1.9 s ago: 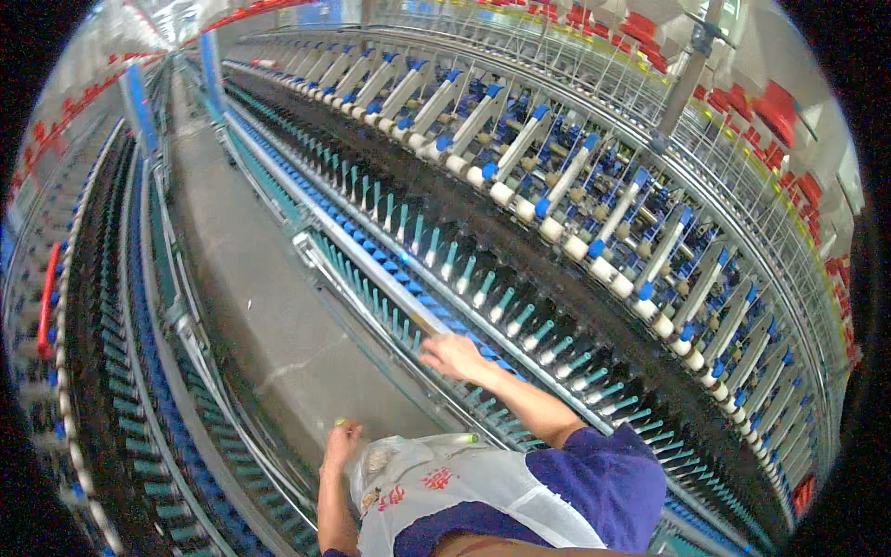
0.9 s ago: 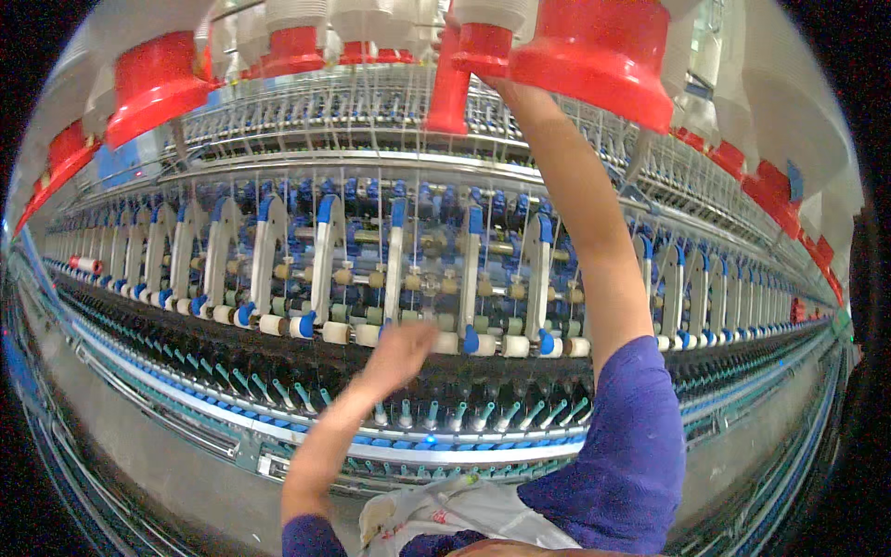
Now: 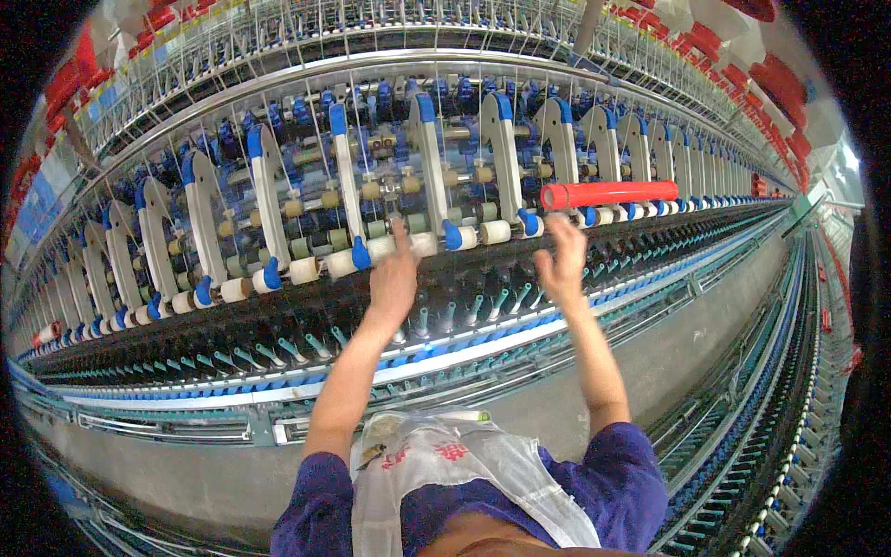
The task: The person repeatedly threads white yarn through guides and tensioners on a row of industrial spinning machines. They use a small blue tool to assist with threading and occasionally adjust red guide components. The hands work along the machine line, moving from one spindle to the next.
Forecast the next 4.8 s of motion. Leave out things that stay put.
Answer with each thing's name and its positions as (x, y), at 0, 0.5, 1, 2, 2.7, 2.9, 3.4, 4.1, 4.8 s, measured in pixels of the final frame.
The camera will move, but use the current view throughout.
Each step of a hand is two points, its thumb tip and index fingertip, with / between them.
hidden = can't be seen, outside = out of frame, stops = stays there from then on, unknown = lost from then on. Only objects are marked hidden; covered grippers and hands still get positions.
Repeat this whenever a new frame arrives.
full white yarn bobbin: hidden hidden hidden (420, 125) outside outside outside outside hidden
white yarn strand: hidden hidden hidden (566, 192) (424, 32) outside outside (390, 64) (403, 82)
left hand: (415, 263)/(399, 236) (388, 438)/(392, 435) (370, 401)/(374, 382) (618, 323)/(623, 308) (434, 93)/(433, 105) outside outside (396, 139)/(393, 128) (405, 99)/(409, 98)
right hand: (539, 253)/(552, 222) (473, 286)/(474, 279) unknown

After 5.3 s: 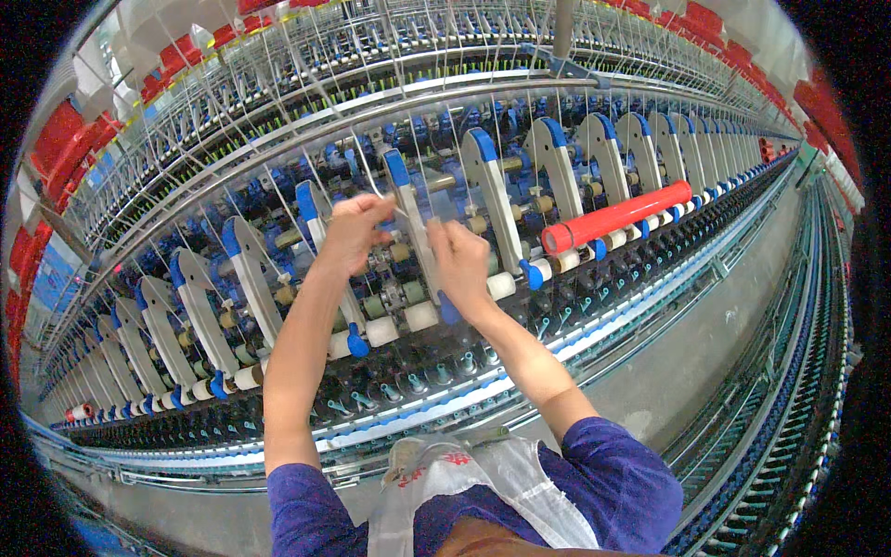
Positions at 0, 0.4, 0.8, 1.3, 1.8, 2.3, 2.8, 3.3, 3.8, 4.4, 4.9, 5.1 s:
empty red bobbin tube: hidden hidden hidden hidden (45, 182) (71, 304) (112, 383) (94, 428) (96, 403) stops
full white yarn bobbin: hidden hidden hidden hidden hidden (42, 177) (42, 177) hidden (161, 240) (157, 166) (124, 29) (120, 27)
white yarn strand: hidden hidden hidden hidden hidden hidden hidden hidden (53, 428) (89, 386) (73, 261) (26, 203)
left hand: (390, 198)/(391, 209) (393, 226)/(386, 233) (395, 231)/(383, 238) (344, 436)/(335, 423) (357, 554)/(359, 552) (184, 459)/(180, 451) (137, 384)/(119, 357) (118, 417)/(101, 402) (43, 415)/(43, 411) (111, 435)/(120, 429) (78, 279)/(86, 277) unknown
right hand: (435, 226)/(438, 244) (501, 293)/(488, 315) (486, 309)/(480, 326) (347, 401)/(322, 426) (118, 317)/(122, 297) (60, 240)/(62, 231) (195, 449)/(197, 434) unknown

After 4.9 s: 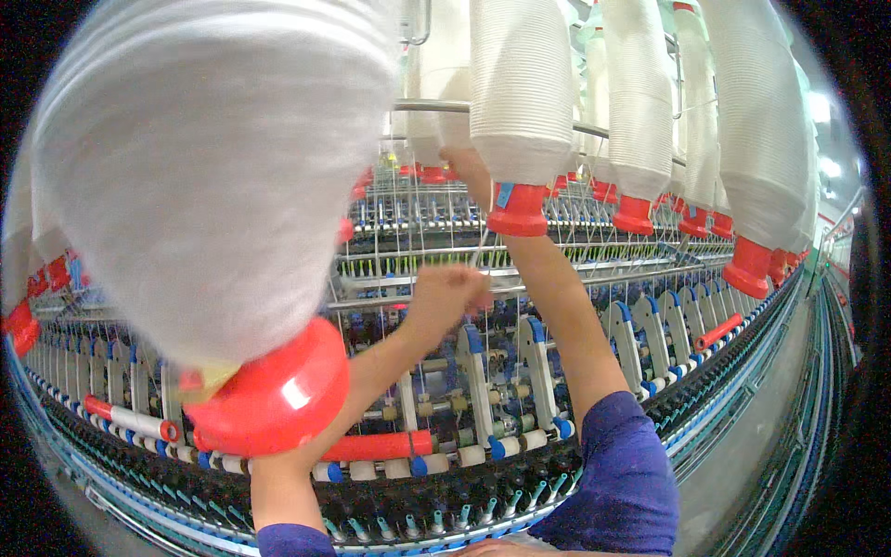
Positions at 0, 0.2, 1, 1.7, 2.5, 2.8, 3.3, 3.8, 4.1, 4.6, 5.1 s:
white yarn strand: (479, 251) (440, 131) (440, 291) (450, 310) (461, 361) (456, 373) (447, 359) (453, 372) (450, 373) (440, 361) (440, 361)
left hand: (483, 272)/(484, 278) (451, 124)/(452, 124) (433, 353)/(434, 342) (455, 318)/(459, 323) (465, 348)/(464, 354) (455, 373)/(456, 378) (446, 381)/(444, 386) (444, 424)/(439, 422) (436, 425)/(434, 424) (514, 477)/(511, 459) outside
right hand: (441, 167)/(454, 148) (431, 197)/(453, 178) (455, 276)/(458, 275) (480, 310)/(486, 286) (489, 362)/(485, 376) (522, 385)/(511, 407) (530, 405)/(516, 426) (544, 414)/(530, 436) (534, 429)/(520, 449) (547, 439)/(507, 448) (512, 507)/(502, 517)

